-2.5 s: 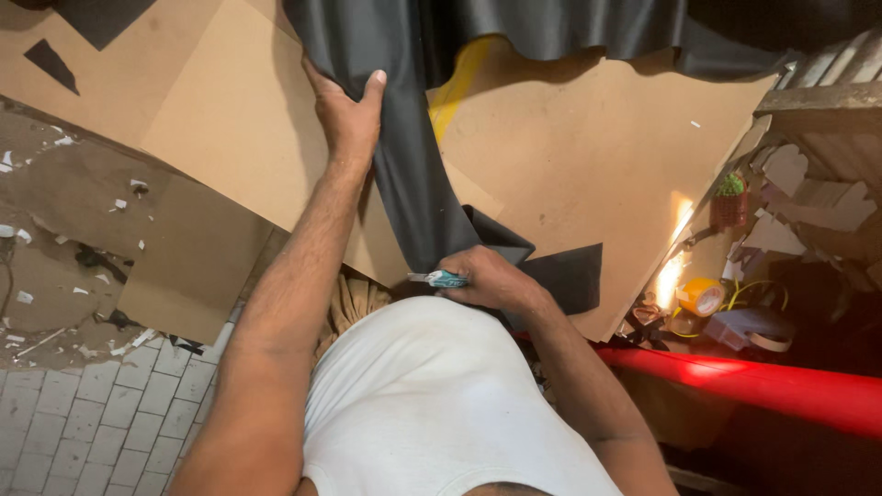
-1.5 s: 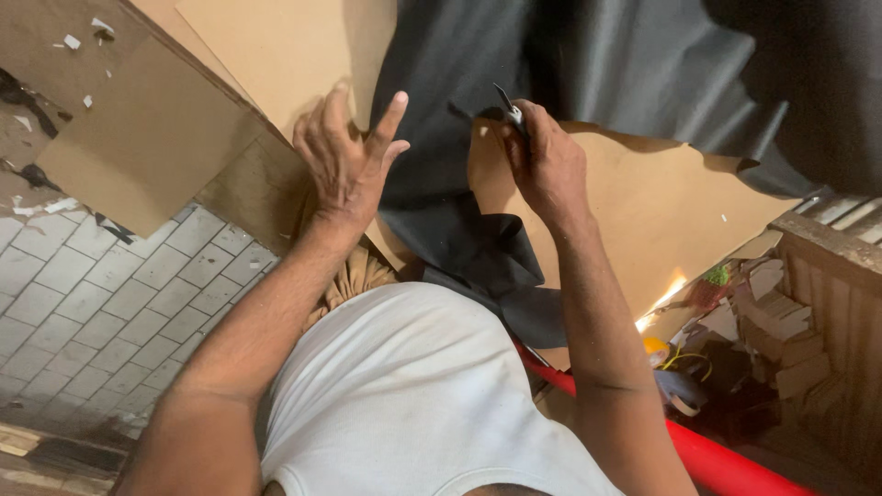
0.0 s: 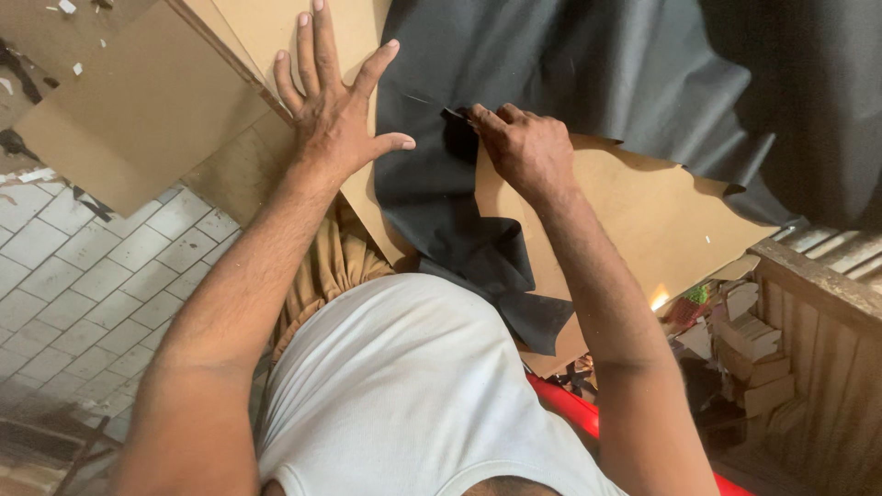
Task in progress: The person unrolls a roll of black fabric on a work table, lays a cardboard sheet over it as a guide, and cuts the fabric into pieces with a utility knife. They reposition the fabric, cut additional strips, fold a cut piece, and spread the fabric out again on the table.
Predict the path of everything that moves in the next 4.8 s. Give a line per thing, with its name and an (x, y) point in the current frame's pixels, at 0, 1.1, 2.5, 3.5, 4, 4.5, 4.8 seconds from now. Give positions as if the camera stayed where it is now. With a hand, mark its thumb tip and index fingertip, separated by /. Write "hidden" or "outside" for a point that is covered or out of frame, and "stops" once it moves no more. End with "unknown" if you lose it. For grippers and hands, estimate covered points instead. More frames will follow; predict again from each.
teal and red utility knife: (471, 120) (595, 175) stops
strip of black fabric: (462, 241) (491, 255) (600, 424) outside outside outside outside
left hand: (409, 150)/(389, 50) (481, 178)/(479, 159) (543, 409)/(544, 385) (550, 463)/(567, 467) outside outside outside
right hand: (477, 126)/(476, 110) (485, 257)/(505, 231) (639, 492)/(637, 472) outside outside outside outside

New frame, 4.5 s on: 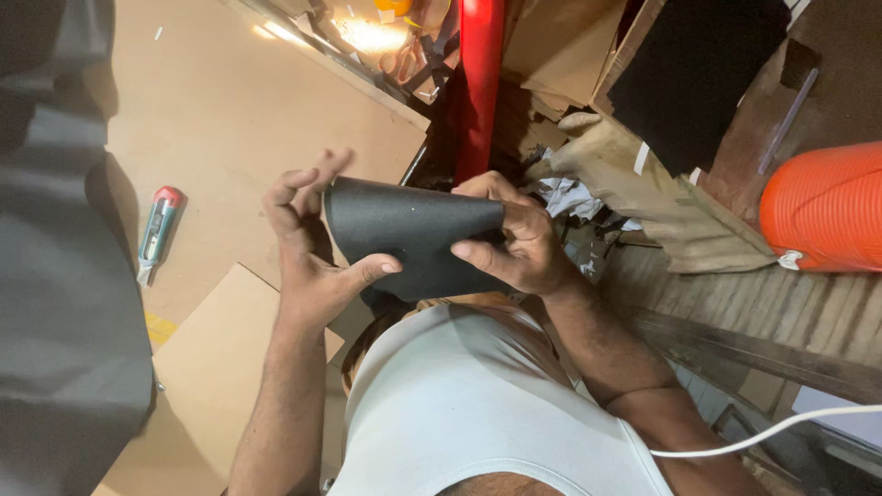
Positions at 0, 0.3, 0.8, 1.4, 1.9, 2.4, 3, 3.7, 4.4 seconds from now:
roll of black fabric: (62, 255) (62, 255) (62, 255) (62, 255) (62, 255) (62, 255) (62, 255) (22, 402) (42, 373)
strip of black fabric: (411, 237) (445, 179) outside (538, 70) hidden hidden hidden hidden hidden
rectangular cardboard sheet: (214, 386) (214, 386) (214, 386) (214, 386) (214, 386) (212, 415) (238, 348) (319, 115) (123, 204)
left hand: (395, 261)/(326, 180) (403, 184)/(379, 152) (493, 56)/(480, 19) (464, 73)/(481, 64) (385, 175)/(376, 167) (272, 364)/(238, 403) (275, 388)/(278, 403) outside/(97, 490) outside
right hand: (461, 243)/(456, 215) (480, 165)/(514, 90) (534, 35)/(523, 13) (576, 22)/(543, 15) outside (388, 177)/(383, 174) (287, 240)/(287, 235) (461, 110)/(473, 107) (82, 128)/(122, 144)

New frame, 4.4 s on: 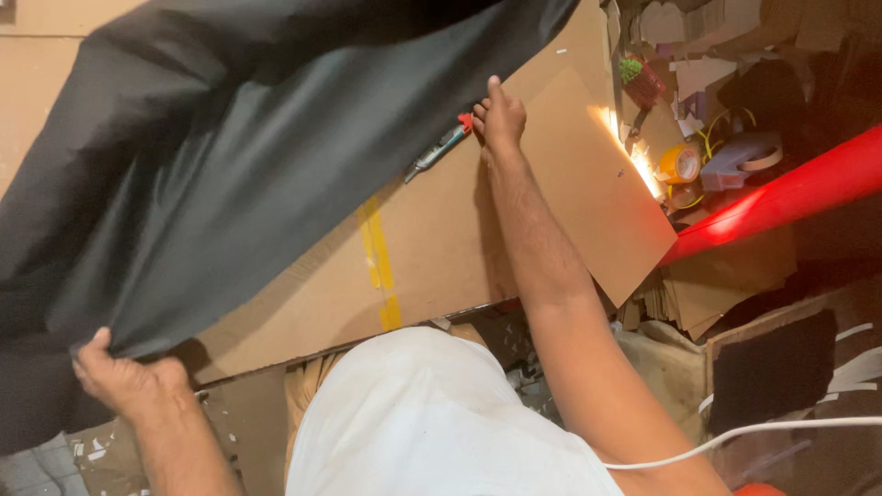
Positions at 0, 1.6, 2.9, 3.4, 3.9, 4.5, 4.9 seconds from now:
roll of black fabric: (262, 158) (326, 152) (324, 206) (320, 195) (316, 186) stops
left hand: (108, 335)/(90, 321) outside (275, 290)/(203, 263) (276, 288)/(207, 259) (279, 295)/(223, 262) (288, 304)/(228, 268) (300, 277)/(238, 261)
right hand: (495, 68)/(494, 96) (644, 102)/(650, 103) (333, 125)/(323, 75) unknown

